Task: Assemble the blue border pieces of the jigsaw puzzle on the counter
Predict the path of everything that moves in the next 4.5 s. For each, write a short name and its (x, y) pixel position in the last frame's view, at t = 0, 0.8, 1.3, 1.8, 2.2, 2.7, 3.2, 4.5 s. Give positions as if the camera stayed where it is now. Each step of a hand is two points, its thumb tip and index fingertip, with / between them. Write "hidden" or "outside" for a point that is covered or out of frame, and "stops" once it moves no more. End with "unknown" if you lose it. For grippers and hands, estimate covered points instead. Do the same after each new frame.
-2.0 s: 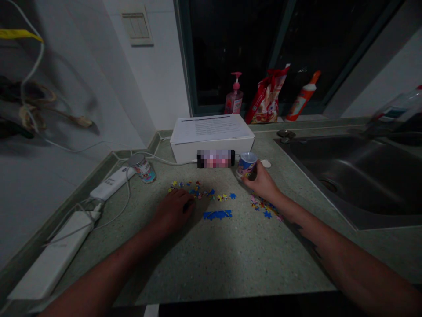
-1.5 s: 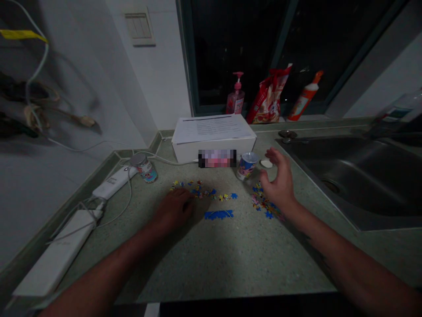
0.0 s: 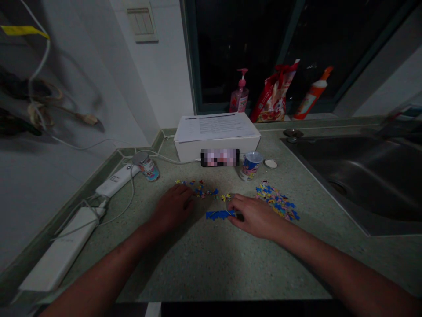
left hand: (191, 200)/(196, 196) (200, 199)/(203, 196) (199, 200)/(203, 198) (202, 200)/(203, 197) (194, 194)/(198, 189) (181, 192)/(186, 189) (182, 198)/(187, 198) (191, 202)/(193, 202)
right hand: (232, 216)/(231, 214) (234, 211)/(232, 211) (234, 211)/(232, 210) (238, 208)/(234, 209) (239, 207)/(236, 209) (240, 204)/(237, 207) stops

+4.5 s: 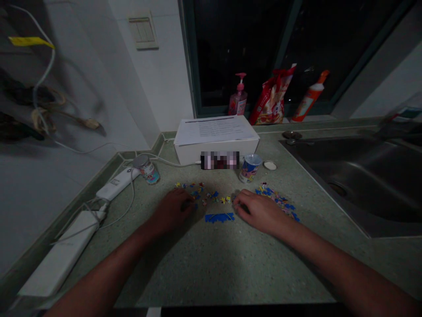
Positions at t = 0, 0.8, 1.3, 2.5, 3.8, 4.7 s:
left hand: (191, 204)/(194, 205) (172, 191)/(177, 194) (169, 192)/(176, 189) (179, 194)/(183, 194) (188, 202)/(192, 197) (192, 205)/(199, 204)

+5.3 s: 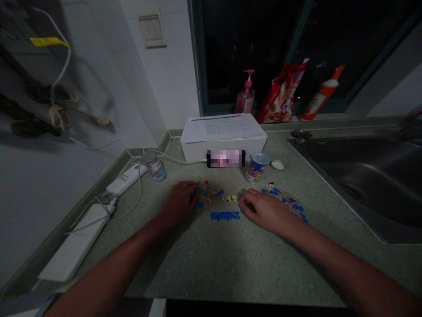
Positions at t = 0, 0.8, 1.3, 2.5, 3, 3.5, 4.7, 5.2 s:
blue border puzzle piece: hidden hidden (242, 197) (244, 208) (245, 214) (245, 214) hidden (243, 215)
left hand: (195, 195)/(200, 188) (197, 195)/(201, 193) (196, 195)/(199, 194) (230, 248)/(240, 228) unknown
right hand: (244, 204)/(243, 208) (244, 204)/(242, 207) (251, 198)/(248, 201) (249, 211)/(245, 209) (249, 217)/(244, 213) (250, 217)/(245, 214) (245, 212)/(242, 214) (252, 212)/(249, 215)

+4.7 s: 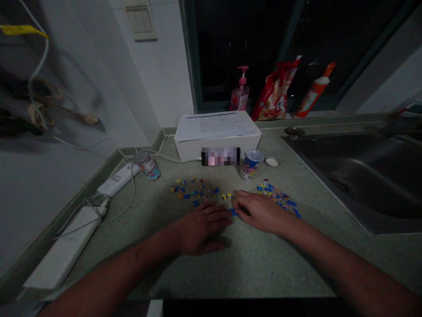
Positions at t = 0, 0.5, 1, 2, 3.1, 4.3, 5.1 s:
left hand: (226, 251)/(233, 225) (208, 211)/(214, 205) (186, 188)/(190, 186) (185, 188)/(191, 187) (196, 193)/(204, 184) (197, 195)/(201, 194) (199, 198)/(204, 194)
right hand: (240, 210)/(237, 211) (247, 209)/(243, 212) (244, 212)/(241, 214) (238, 212)/(235, 213) (239, 205)/(238, 208) (239, 205)/(236, 207) (236, 202)/(229, 200)

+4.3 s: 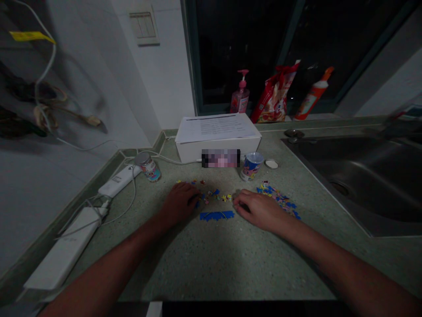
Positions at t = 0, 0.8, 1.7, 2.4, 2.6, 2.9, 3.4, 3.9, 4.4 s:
left hand: (197, 197)/(201, 196) (199, 200)/(205, 196) (176, 188)/(182, 186) (178, 190)/(180, 191) (181, 192)/(183, 193) (181, 192)/(184, 192) (180, 192)/(185, 192) (182, 194)/(190, 190) (184, 200)/(186, 199)
right hand: (239, 206)/(237, 209) (236, 204)/(229, 202) stops

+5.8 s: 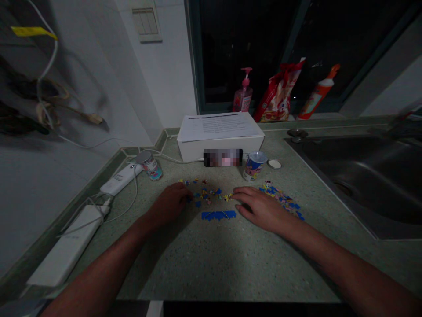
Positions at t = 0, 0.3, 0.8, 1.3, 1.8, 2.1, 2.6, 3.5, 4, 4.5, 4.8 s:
left hand: (182, 198)/(193, 200) (185, 200)/(188, 198) (186, 201)/(189, 199) (190, 200)/(192, 197) (184, 193)/(189, 192) (172, 184)/(175, 185) (168, 186)/(172, 187) (173, 188)/(172, 190) (176, 188)/(181, 185) (181, 189)/(180, 188) (179, 189)/(181, 188)
right hand: (239, 205)/(229, 200) (239, 205)/(230, 200) (239, 205)/(230, 199) (239, 205)/(230, 200) (239, 205)/(230, 199) (241, 201)/(233, 197) (243, 199)/(236, 195) stops

